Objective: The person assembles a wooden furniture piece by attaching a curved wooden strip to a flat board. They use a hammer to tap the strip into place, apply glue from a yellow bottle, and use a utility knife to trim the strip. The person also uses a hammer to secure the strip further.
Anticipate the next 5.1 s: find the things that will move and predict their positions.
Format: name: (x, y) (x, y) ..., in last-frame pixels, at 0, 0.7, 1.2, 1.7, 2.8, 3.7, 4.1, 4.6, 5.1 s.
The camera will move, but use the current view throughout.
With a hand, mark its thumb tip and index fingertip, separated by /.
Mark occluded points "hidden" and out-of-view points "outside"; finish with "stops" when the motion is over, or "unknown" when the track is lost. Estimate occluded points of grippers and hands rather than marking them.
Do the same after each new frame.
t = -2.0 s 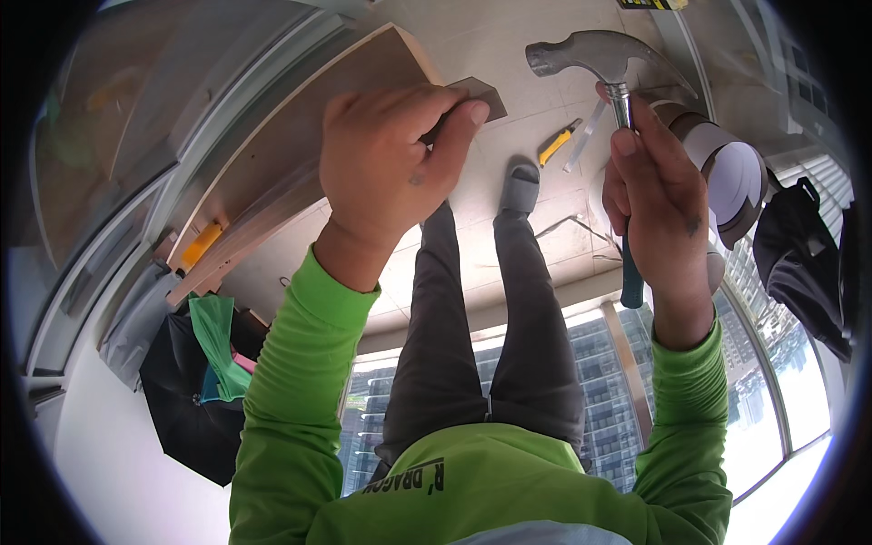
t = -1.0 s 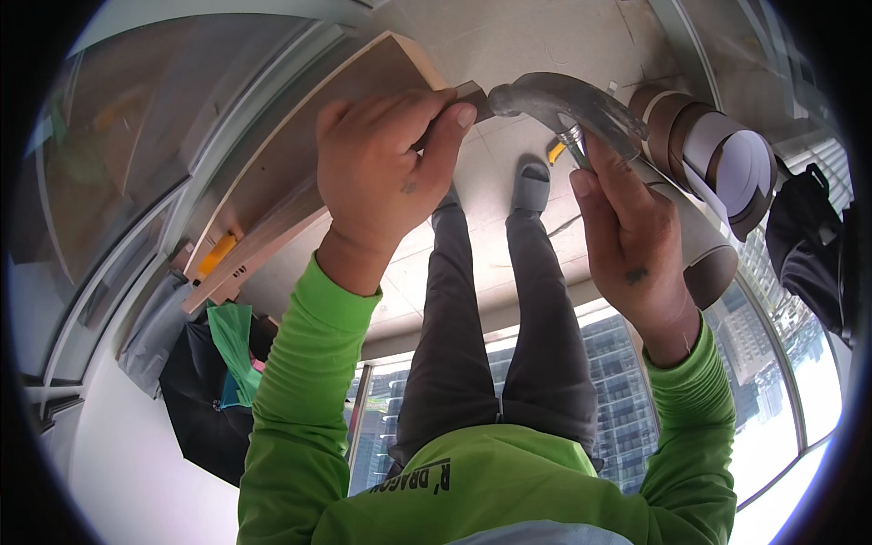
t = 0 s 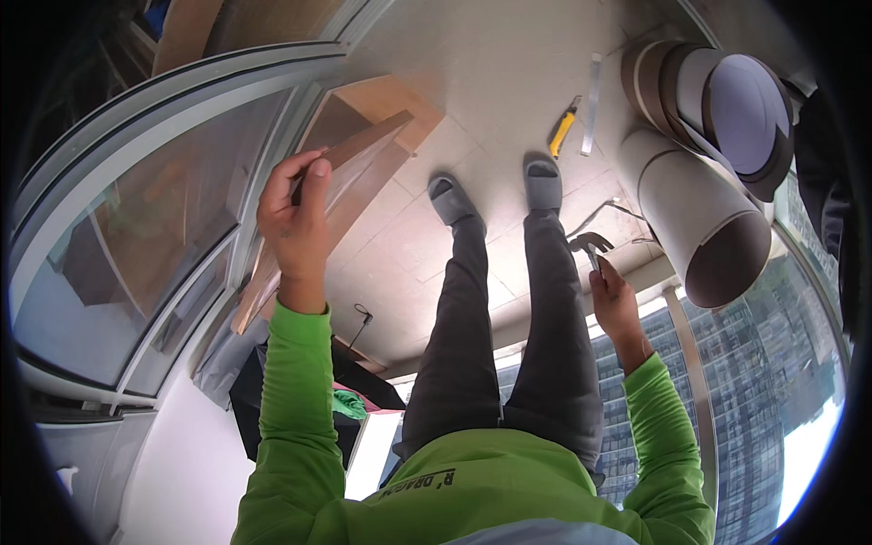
claw hammer with blue handle: (595, 263) (731, 242) (603, 259) (607, 268) (665, 303) (626, 301) (615, 308) (622, 304) (624, 308)
long brown wooden board: (327, 184) (328, 187) (273, 242) (291, 254) (292, 255) (299, 230) (315, 245) (331, 255) (345, 267)
left hand: (321, 163)/(316, 153) (284, 151)/(286, 142) (295, 214)/(270, 209) (292, 260)/(277, 252) (286, 269)/(260, 254) (266, 240)/(284, 249) (292, 264)/(302, 252) (316, 279)/(328, 269) (323, 301)/(329, 295)
right hand: (596, 273)/(596, 259) (716, 251)/(715, 245) (608, 284)/(607, 284) (614, 284)/(623, 286) (666, 316)/(672, 316) (625, 317)/(632, 318) (614, 321)/(621, 323) (624, 320)/(632, 324) (621, 322)/(628, 327)

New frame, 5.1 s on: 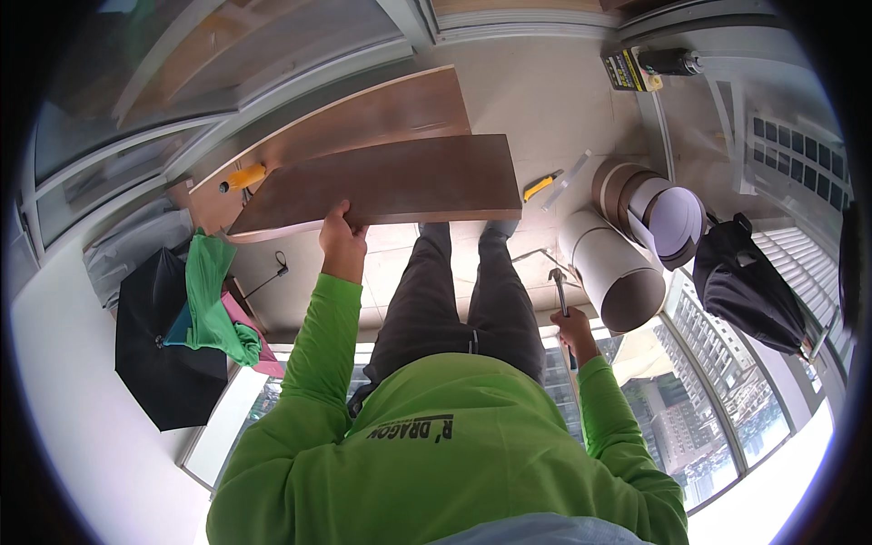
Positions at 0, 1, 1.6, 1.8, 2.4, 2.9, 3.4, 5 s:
claw hammer with blue handle: (563, 301) (558, 277) (524, 206) (516, 184) (495, 177) stops
long brown wooden board: (381, 184) (461, 151) (401, 101) (411, 86) (364, 44) (394, 55) (415, 88) (357, 123)
left hand: (345, 201)/(344, 201) (442, 159)/(436, 159) (369, 113)/(360, 109) (365, 106)/(359, 100) (310, 104)/(287, 89) (338, 104)/(319, 100) (383, 109)/(361, 97) (417, 109)/(409, 89)
right hand: (552, 315)/(555, 321) (551, 294)/(555, 295) (518, 218)/(525, 221) (510, 198)/(518, 201) (502, 193)/(503, 197) (524, 214)/(526, 219) (525, 315)/(507, 331) (625, 321)/(620, 333)

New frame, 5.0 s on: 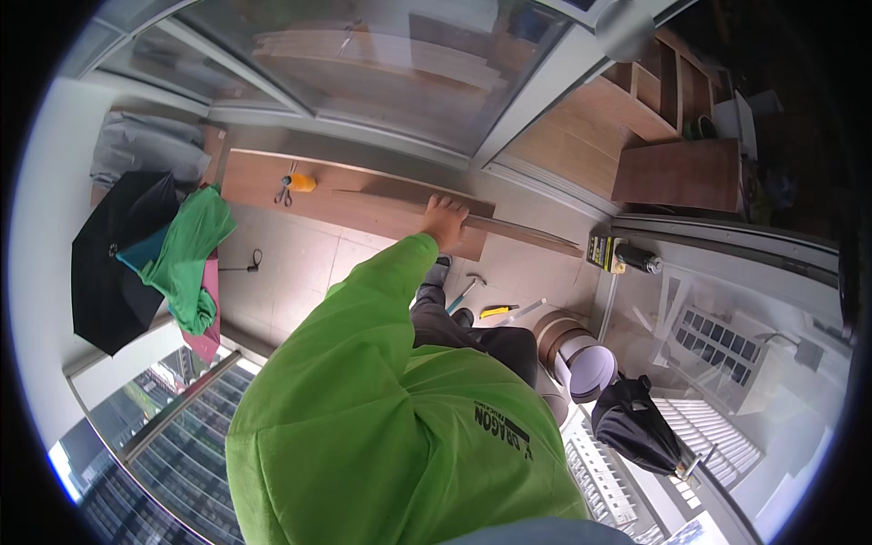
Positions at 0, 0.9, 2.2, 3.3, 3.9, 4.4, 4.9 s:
long brown wooden board: (416, 213) (467, 224) (479, 217) (460, 220) (459, 214) (453, 216) (462, 215)
metal file with black handle: hidden hidden hidden (743, 151) (707, 219) (606, 351) (597, 288)
brown edge banding strip: (511, 230) (505, 255) (516, 244) (511, 259) (527, 250) (528, 229) (524, 205)
left hand: (460, 227)/(462, 211) (466, 238)/(467, 228) (492, 240)/(494, 229) (503, 258)/(499, 245) (524, 251)/(513, 227) (517, 221)/(508, 216) (506, 197)/(497, 196)
right hand: (535, 424)/(529, 433) (619, 346)/(614, 350) (729, 187)/(730, 184) (745, 163)/(746, 156) (706, 164)/(694, 161) (609, 345)/(597, 353) (603, 300)/(598, 295)

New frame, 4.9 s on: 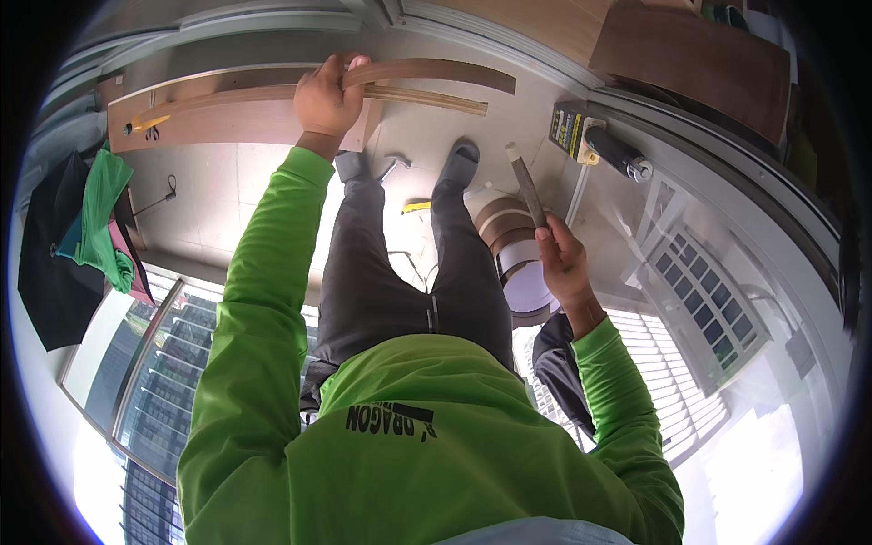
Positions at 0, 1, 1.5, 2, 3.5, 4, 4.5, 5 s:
long brown wooden board: (286, 104) (346, 101) (340, 108) (328, 107) (328, 106) (327, 110) (324, 112) (330, 108)
metal file with black handle: (534, 207) (527, 131) (520, 145) (516, 148) (503, 121) (494, 116) (488, 98) (504, 116)
brown edge banding strip: (402, 68) (407, 115) (420, 165) (435, 158) (434, 148) (433, 155) (433, 164) (448, 144)
left hand: (361, 60)/(355, 59) (383, 102)/(378, 78) (362, 117)/(367, 111) (412, 130)/(455, 83) (427, 104)/(422, 81) (423, 107)/(419, 88) (416, 114)/(413, 96) (424, 117)/(424, 100)
right hand: (540, 230)/(536, 216) (541, 153)/(538, 142) (535, 165)/(532, 154) (532, 170)/(528, 156) (523, 145)/(521, 133) (515, 143)/(514, 131) (503, 124)/(503, 119) (520, 141)/(518, 130)

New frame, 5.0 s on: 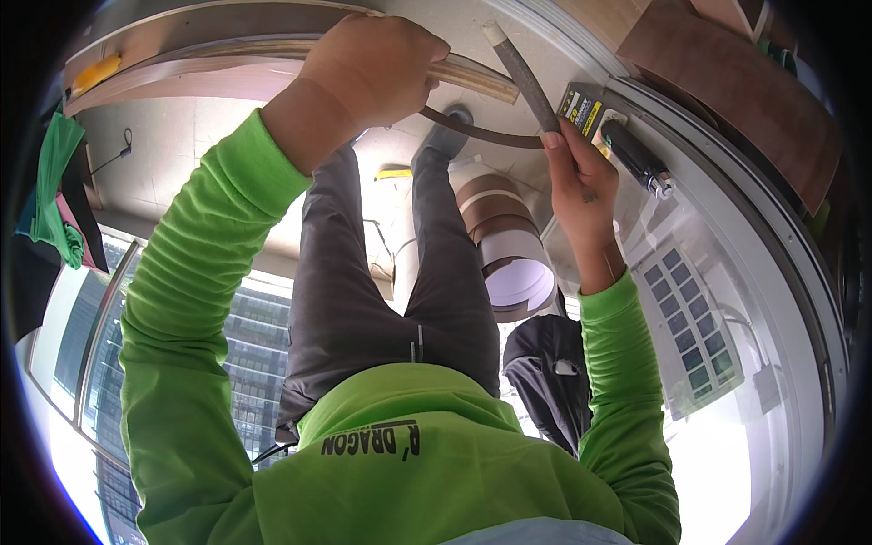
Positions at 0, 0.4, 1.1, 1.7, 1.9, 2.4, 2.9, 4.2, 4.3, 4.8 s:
long brown wooden board: (286, 57) (283, 54) (281, 55) (280, 57) (280, 57) (280, 52) (279, 53) (269, 52) stops
metal file with black handle: (535, 98) (529, 102) (532, 136) (518, 104) (520, 108) (548, 88) (503, 87) (504, 83) (501, 77) (509, 101)
brown edge banding strip: (450, 123) (448, 120) (448, 130) (443, 124) (444, 120) (437, 128) (435, 127) (420, 112) stops
right hand: (552, 137)/(549, 121) (551, 136)/(549, 116) (547, 162)/(545, 145) (539, 147)/(537, 137) (537, 142)/(537, 132) (556, 143)/(553, 129) (524, 134)/(523, 122) (523, 125)/(521, 114) (523, 123)/(521, 115) (530, 129)/(526, 131)

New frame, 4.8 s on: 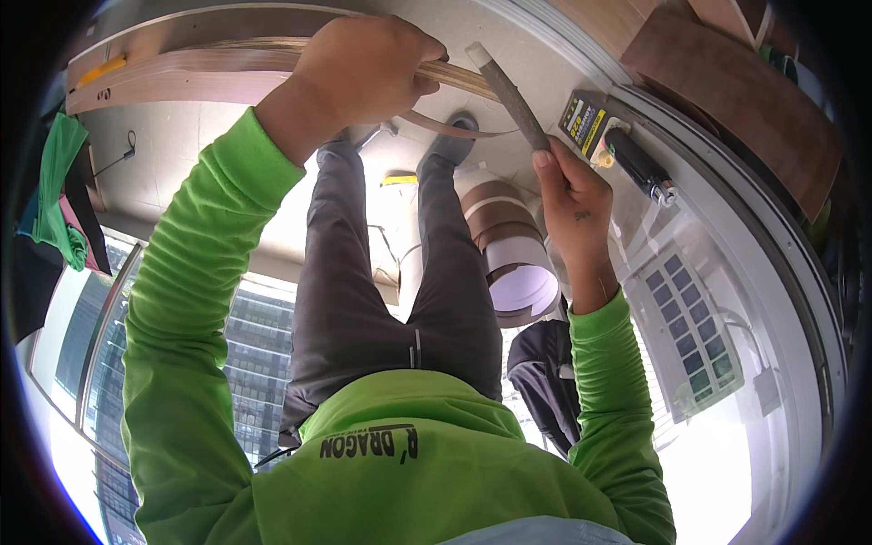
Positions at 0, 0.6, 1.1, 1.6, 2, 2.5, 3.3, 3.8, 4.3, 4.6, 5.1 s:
long brown wooden board: (282, 57) (281, 64) (278, 70) (281, 72) (287, 66) (312, 60) (324, 31) (292, 62) (287, 72) (275, 55) (278, 57)
metal file with black handle: (522, 116) (552, 105) (562, 104) (543, 118) (528, 108) (561, 130) (825, 181) hidden hidden hidden hidden
brown edge banding strip: (439, 128) (434, 131) (428, 134) (427, 139) (425, 122) (278, 84) stops
left hand: (424, 86)/(428, 60) (416, 87)/(424, 60) (413, 93)/(425, 66) (409, 95)/(422, 70) (455, 106)/(449, 74) (492, 95)/(446, 82) (471, 130)/(478, 88) (470, 130)/(478, 87) (462, 127)/(489, 84) (482, 124)/(498, 72) (534, 258)/(567, 196)
right hand: (542, 144)/(537, 145) (512, 104)/(520, 126) (538, 68)/(531, 106) (505, 101)/(513, 122) (512, 88)/(495, 118) (549, 131)/(544, 135) (813, 193)/(813, 195) (806, 183)/(809, 189) unknown

